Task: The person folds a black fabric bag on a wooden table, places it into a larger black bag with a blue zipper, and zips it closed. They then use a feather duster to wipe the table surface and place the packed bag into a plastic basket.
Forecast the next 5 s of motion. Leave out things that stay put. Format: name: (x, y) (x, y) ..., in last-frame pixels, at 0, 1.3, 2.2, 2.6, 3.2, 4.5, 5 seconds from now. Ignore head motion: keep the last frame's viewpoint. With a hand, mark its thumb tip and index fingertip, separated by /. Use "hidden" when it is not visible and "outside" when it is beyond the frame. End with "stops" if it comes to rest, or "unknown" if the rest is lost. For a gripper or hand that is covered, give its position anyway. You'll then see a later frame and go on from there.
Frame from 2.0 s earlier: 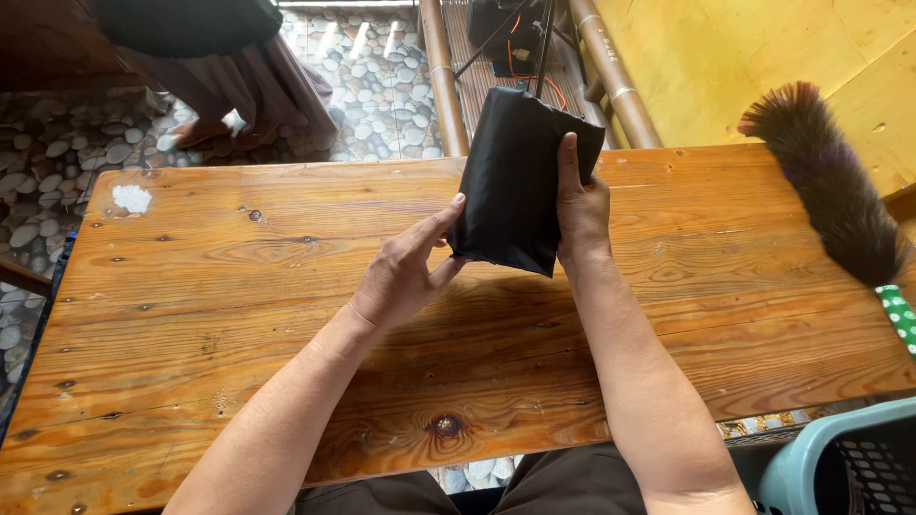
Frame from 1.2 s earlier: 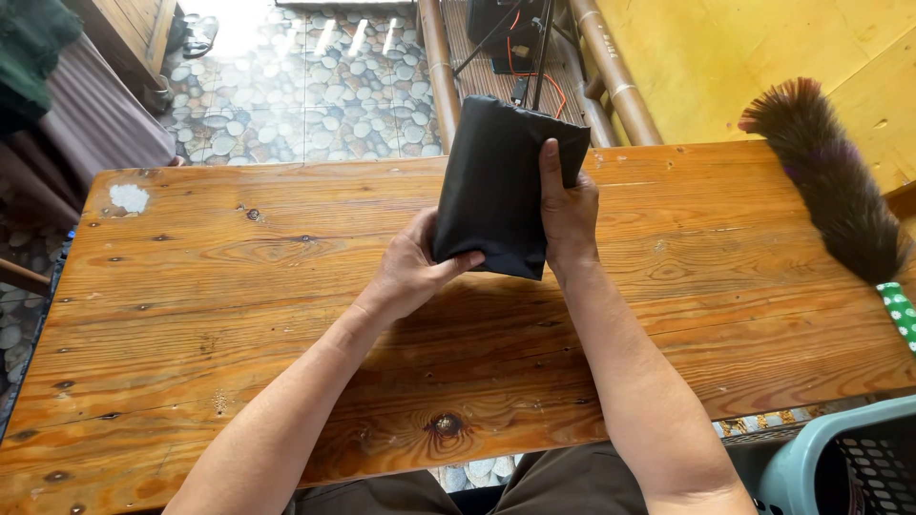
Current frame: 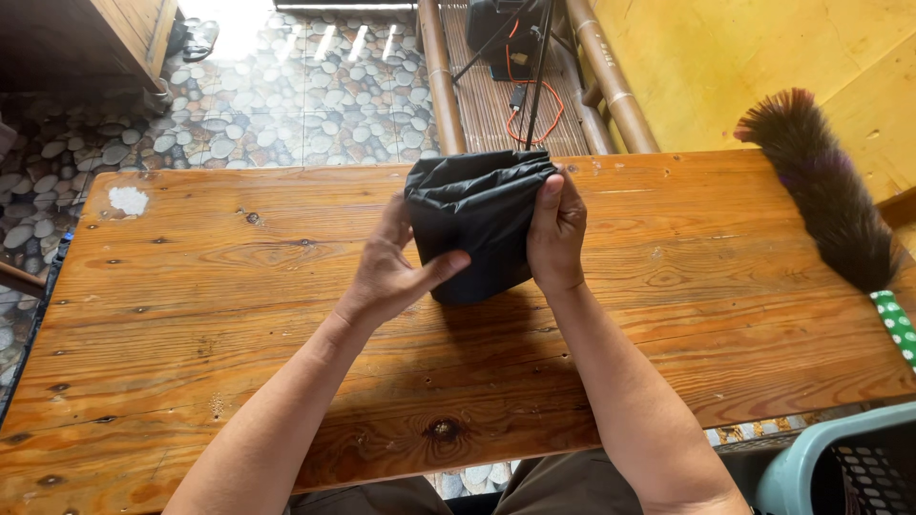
folded black fabric bundle: (479, 222) (467, 212) (458, 265) (474, 287) (438, 166) (462, 205) (463, 209)
left hand: (474, 262)/(443, 188) (471, 240)/(445, 197) (440, 220)/(423, 240) (444, 224)/(450, 238) (354, 175)/(387, 174) (419, 204)/(413, 209) (417, 207)/(417, 216)
right hand: (558, 173)/(528, 196) (557, 175)/(528, 210) (474, 213)/(479, 209) (453, 235)/(457, 219) (502, 167)/(475, 175) (506, 163)/(509, 176) (507, 180)/(537, 155)

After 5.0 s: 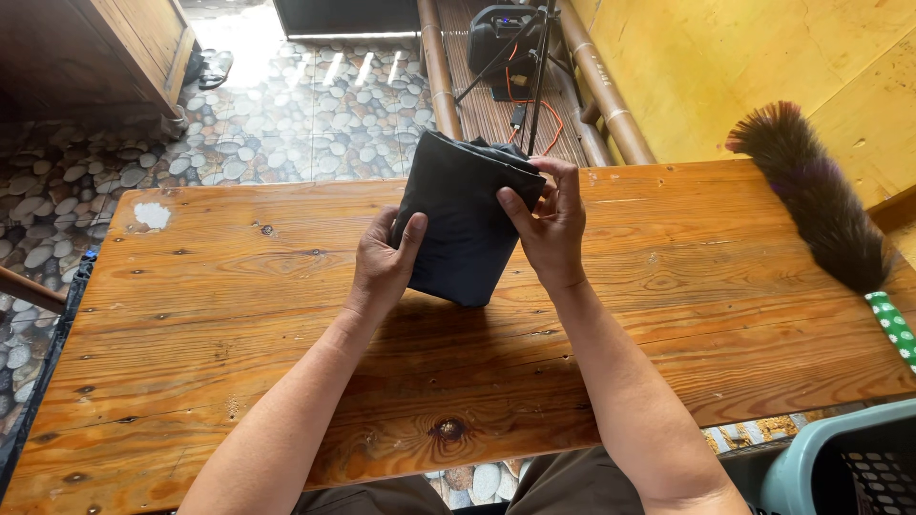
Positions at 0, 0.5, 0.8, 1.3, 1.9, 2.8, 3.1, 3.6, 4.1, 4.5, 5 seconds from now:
folded black fabric bundle: (464, 217) (462, 215) (435, 197) (441, 197) (455, 207) (412, 179) (430, 188) (449, 205) (437, 235) (438, 332) (459, 298)
left hand: (420, 216)/(421, 225) (412, 210)/(413, 228) (385, 195)/(387, 221) (391, 192)/(392, 218) (407, 205)/(406, 226) (361, 181)/(370, 210) (381, 191)/(381, 215) (410, 205)/(401, 220) (419, 211)/(401, 230) (447, 285)/(418, 287) (433, 230)/(425, 242)
right hand: (505, 189)/(532, 165) (523, 176)/(544, 155) (458, 209)/(460, 191) (501, 187)/(478, 175) (523, 171)/(475, 169) (430, 241)/(435, 249) (475, 203)/(454, 199) (511, 170)/(473, 173) (496, 194)/(522, 149) (450, 269)/(424, 249) (459, 236)/(486, 245)

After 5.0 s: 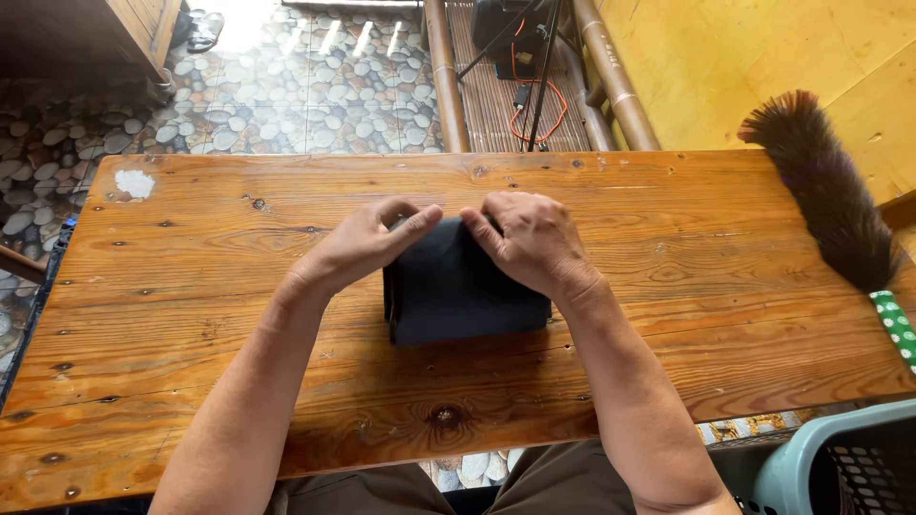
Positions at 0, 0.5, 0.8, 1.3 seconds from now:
left hand: (439, 210)/(428, 223) (453, 208)/(440, 236) (436, 204)/(411, 230) (463, 249)/(417, 209)
right hand: (465, 218)/(493, 228) (439, 233)/(434, 197) (432, 237)/(433, 204) (427, 243)/(424, 208)

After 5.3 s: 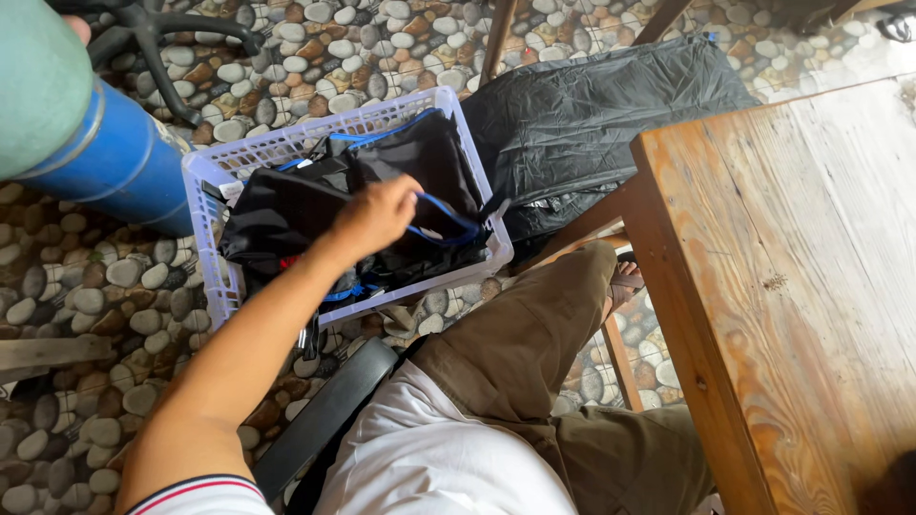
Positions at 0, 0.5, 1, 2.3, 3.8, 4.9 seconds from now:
folded black fabric bundle: (902, 484) (902, 484) outside outside outside outside
black VISION pouch with blue zipper: (424, 172) (403, 139) outside outside outside outside
left hand: (413, 206)/(419, 199) (367, 88)/(377, 80) outside (915, 426)/outside outside outside

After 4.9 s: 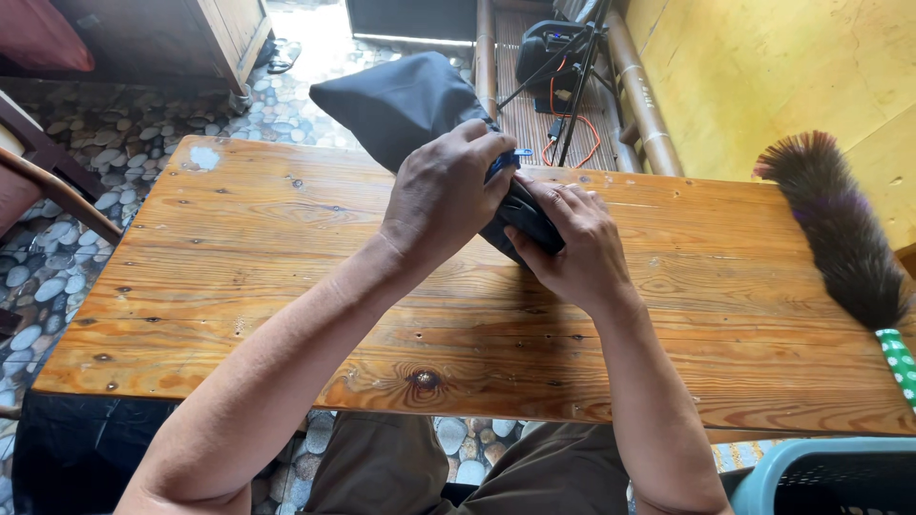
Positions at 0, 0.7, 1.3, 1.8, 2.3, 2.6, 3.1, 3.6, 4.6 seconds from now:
folded black fabric bundle: (521, 225) (535, 230) (543, 233) (543, 226) (550, 247) (523, 244) (495, 249) (470, 251) (516, 258)
black VISION pouch with blue zipper: (408, 112) (428, 105) (434, 103) (454, 104) (482, 107) (513, 102) (511, 103) (494, 108) (435, 109)
left hand: (509, 168)/(511, 141) (510, 200)/(526, 179) (504, 220)/(540, 181) (510, 218)/(526, 190) (536, 232)/(524, 204) (484, 210)/(448, 129) (494, 212)/(466, 166) (474, 217)/(442, 165) (531, 221)/(521, 204)
right hand: (511, 229)/(516, 176) (514, 229)/(527, 190) (517, 232)/(529, 192) (521, 223)/(541, 196) (540, 221)/(562, 187) (530, 211)/(551, 178) (526, 217)/(543, 180) (496, 259)/(494, 226) (520, 248)/(530, 235)

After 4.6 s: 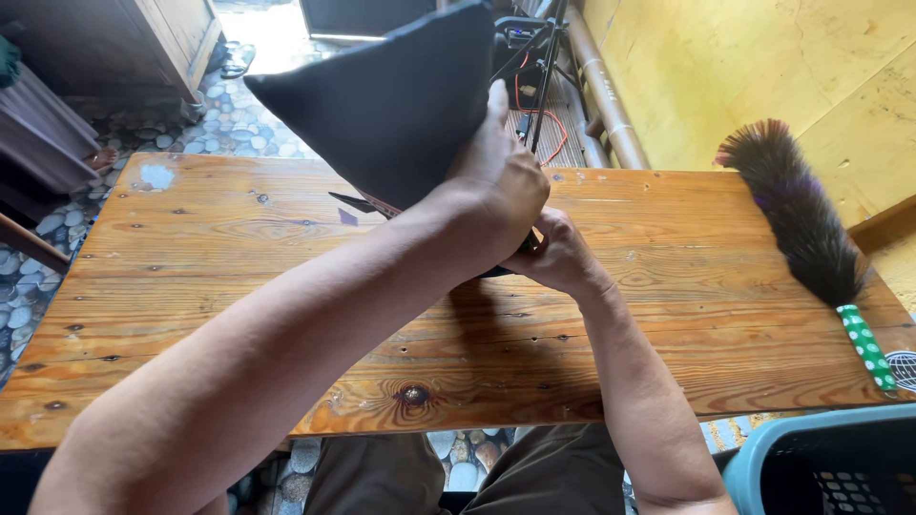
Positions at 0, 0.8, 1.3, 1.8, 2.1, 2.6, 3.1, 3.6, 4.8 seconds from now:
folded black fabric bundle: (494, 263) (474, 246) (474, 249) (461, 237) (465, 242) (462, 226) hidden hidden hidden
black VISION pouch with blue zipper: (401, 117) (481, 96) (457, 109) (436, 101) (464, 118) (434, 103) (474, 122) (473, 127) (420, 121)
left hand: (506, 227)/(496, 210) (459, 204)/(437, 126) (458, 215)/(440, 173) (445, 190)/(427, 169) (463, 213)/(444, 178) (445, 194)/(429, 171) (476, 217)/(460, 197) (481, 219)/(474, 196) (457, 194)/(446, 178)
right hand: (497, 253)/(506, 239) (490, 238)/(497, 202) (490, 228)/(503, 195) (477, 241)/(480, 210) (487, 221)/(498, 195) (477, 221)/(480, 210) (506, 208)/(512, 193) (515, 206)/(520, 188) (499, 207)/(494, 184)

